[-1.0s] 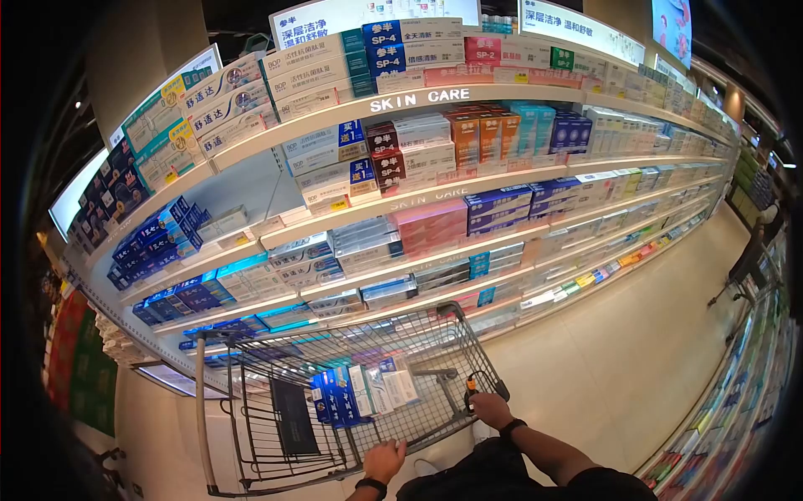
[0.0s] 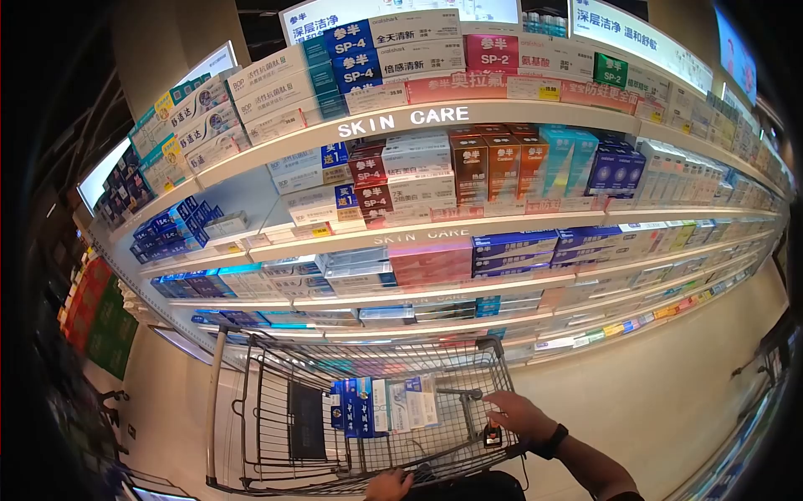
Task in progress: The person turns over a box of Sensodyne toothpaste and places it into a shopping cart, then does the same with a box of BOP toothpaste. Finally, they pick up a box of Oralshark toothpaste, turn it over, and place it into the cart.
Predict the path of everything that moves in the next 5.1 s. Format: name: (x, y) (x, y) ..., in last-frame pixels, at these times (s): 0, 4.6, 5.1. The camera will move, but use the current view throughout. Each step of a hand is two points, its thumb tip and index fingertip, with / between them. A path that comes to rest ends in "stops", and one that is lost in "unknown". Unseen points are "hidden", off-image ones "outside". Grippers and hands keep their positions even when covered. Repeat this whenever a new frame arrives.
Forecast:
wire shopping cart: (364, 411) (377, 396) (377, 396)

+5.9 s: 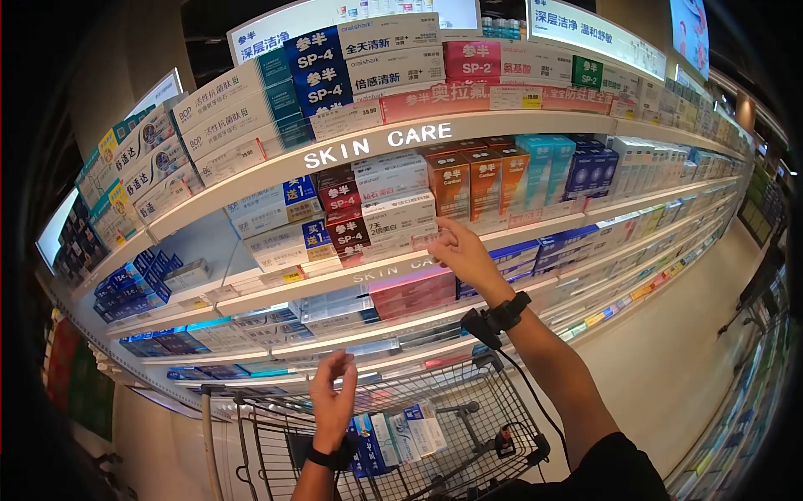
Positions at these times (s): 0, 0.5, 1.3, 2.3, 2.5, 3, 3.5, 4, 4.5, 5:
red and white Oralshark SP-4 7-day whitening toothpaste box: (383, 225) (383, 224) (380, 226) (371, 228) (368, 232) (384, 319) (459, 400) (475, 417) (474, 442) (442, 492)
left hand: (355, 371)/(345, 354) (335, 251)/(318, 237) (337, 244)/(329, 232) (313, 232)/(319, 242) (309, 234)/(318, 243) (305, 325)/(337, 319) (380, 413)/(402, 405) (424, 435)/(409, 412) (415, 463)/(403, 435) outside/(371, 490)
right hand: (431, 250)/(436, 221) (420, 243)/(433, 213) (423, 237)/(432, 213) (415, 241)/(424, 215) (413, 247)/(422, 218) (446, 326)/(446, 288) (510, 376)/(492, 371) (543, 385)/(513, 390) (547, 422)/(518, 421) (512, 491)/(491, 485)

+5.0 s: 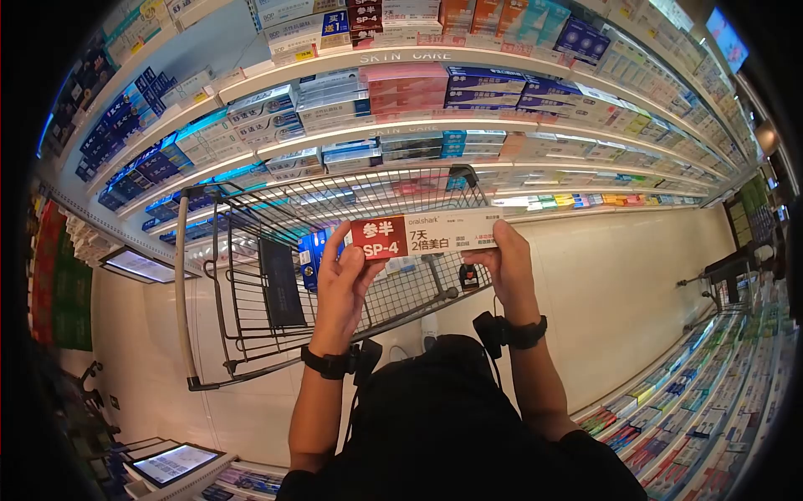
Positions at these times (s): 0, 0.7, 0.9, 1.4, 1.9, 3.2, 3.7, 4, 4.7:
red and white Oralshark SP-4 7-day whitening toothpaste box: (424, 233) (401, 270) (398, 293) (412, 304) (408, 305) (441, 217) (430, 225) (419, 234) (418, 233)
left hand: (355, 247)/(350, 224) (321, 262)/(338, 244) (317, 267)/(334, 258) (336, 298)/(331, 272) (344, 293)/(329, 253) (399, 276)/(393, 260) (408, 329)/(403, 307) (407, 324)/(402, 313) (407, 327)/(403, 316)
right hand: (499, 224)/(476, 224) (487, 248)/(472, 228) (483, 260)/(467, 240) (486, 268)/(478, 243) (480, 284)/(478, 243) (443, 232)/(434, 217) (425, 237)/(433, 235) (415, 245)/(421, 244) (416, 244)/(420, 248)

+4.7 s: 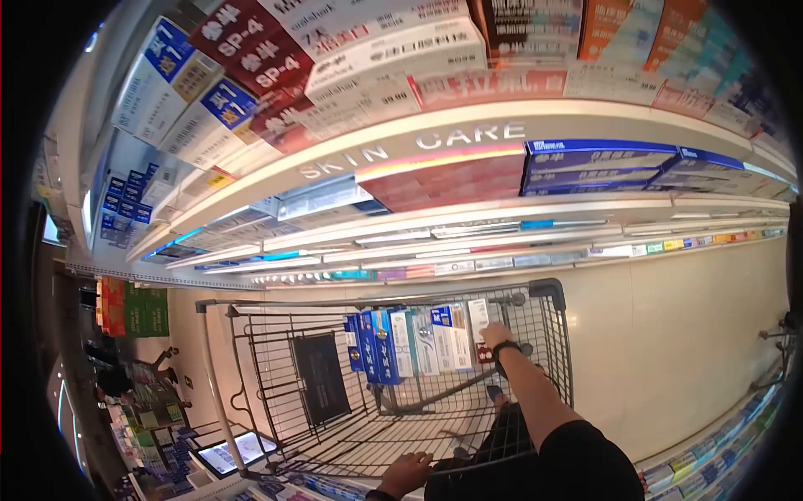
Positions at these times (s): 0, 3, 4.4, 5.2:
red and white Oralshark SP-4 7-day whitening toothpaste box: (481, 331) (474, 352) stops
red and white Oralshark SP-4 diamond whitening toothpaste box: hidden (132, 277) outside outside
left hand: (431, 471)/(431, 457) (418, 484)/(427, 462) outside outside
right hand: (480, 332)/(485, 334) (168, 293)/(90, 264) outside outside

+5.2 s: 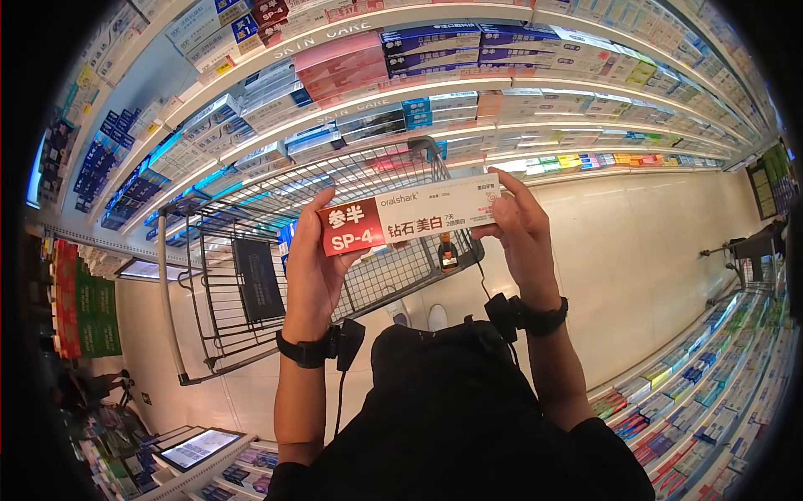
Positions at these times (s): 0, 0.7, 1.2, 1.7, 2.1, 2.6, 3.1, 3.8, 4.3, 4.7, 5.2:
red and white Oralshark SP-4 diamond whitening toothpaste box: (412, 215) (426, 222) (419, 218) (408, 219) (411, 221) (422, 237) (410, 217) (401, 215) (393, 219) (391, 222) (381, 212)
left hand: (306, 211)/(333, 192) (320, 215)/(344, 194) (313, 216)/(343, 194) (305, 220)/(334, 198) (306, 223)/(341, 203) (334, 231)/(357, 212) (351, 251)/(343, 211) (367, 283)/(355, 258) (334, 311)/(330, 296) (336, 309)/(335, 299) (339, 313)/(339, 304)
right hand: (500, 200)/(488, 173) (524, 211)/(503, 184) (517, 206)/(499, 181) (489, 223)/(492, 181) (483, 243)/(484, 194) (494, 250)/(489, 204) (485, 236)/(503, 180) (402, 230)/(400, 217) (397, 229)/(401, 226) (396, 227)/(401, 227) (386, 221)/(393, 225)

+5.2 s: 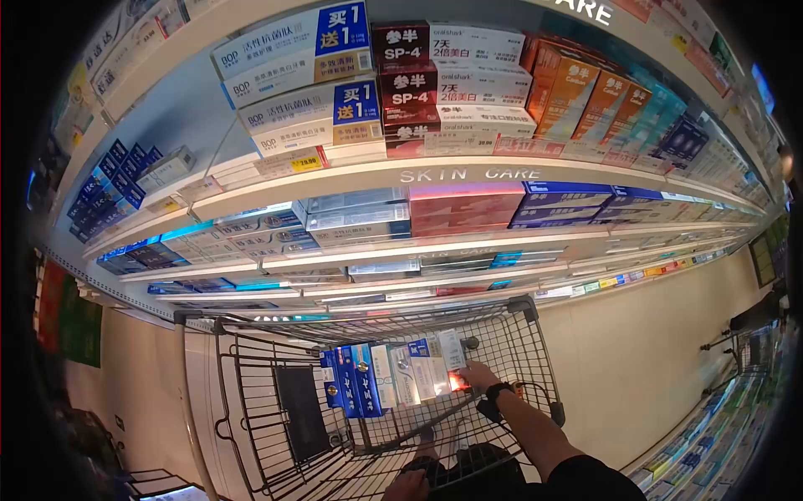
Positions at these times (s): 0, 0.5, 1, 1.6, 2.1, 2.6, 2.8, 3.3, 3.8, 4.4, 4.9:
left hand: (427, 483)/(423, 472) (395, 261)/(381, 222) (391, 140)/(374, 116) (407, 130)/(378, 110) (414, 129)/(381, 114) (408, 131)/(381, 117) (410, 130)/(381, 116) (408, 129)/(377, 121) (409, 127)/(382, 113) (397, 128)/(384, 121) (395, 126)/(382, 122)
right hand: (459, 370)/(463, 372) (544, 285)/(534, 251) (511, 148)/(521, 114) (511, 145)/(516, 126) (510, 147)/(512, 123) (506, 145)/(511, 129) (505, 143)/(511, 126) (507, 141)/(512, 128) (505, 141)/(512, 127) (484, 135)/(492, 116) (508, 137)/(518, 122)

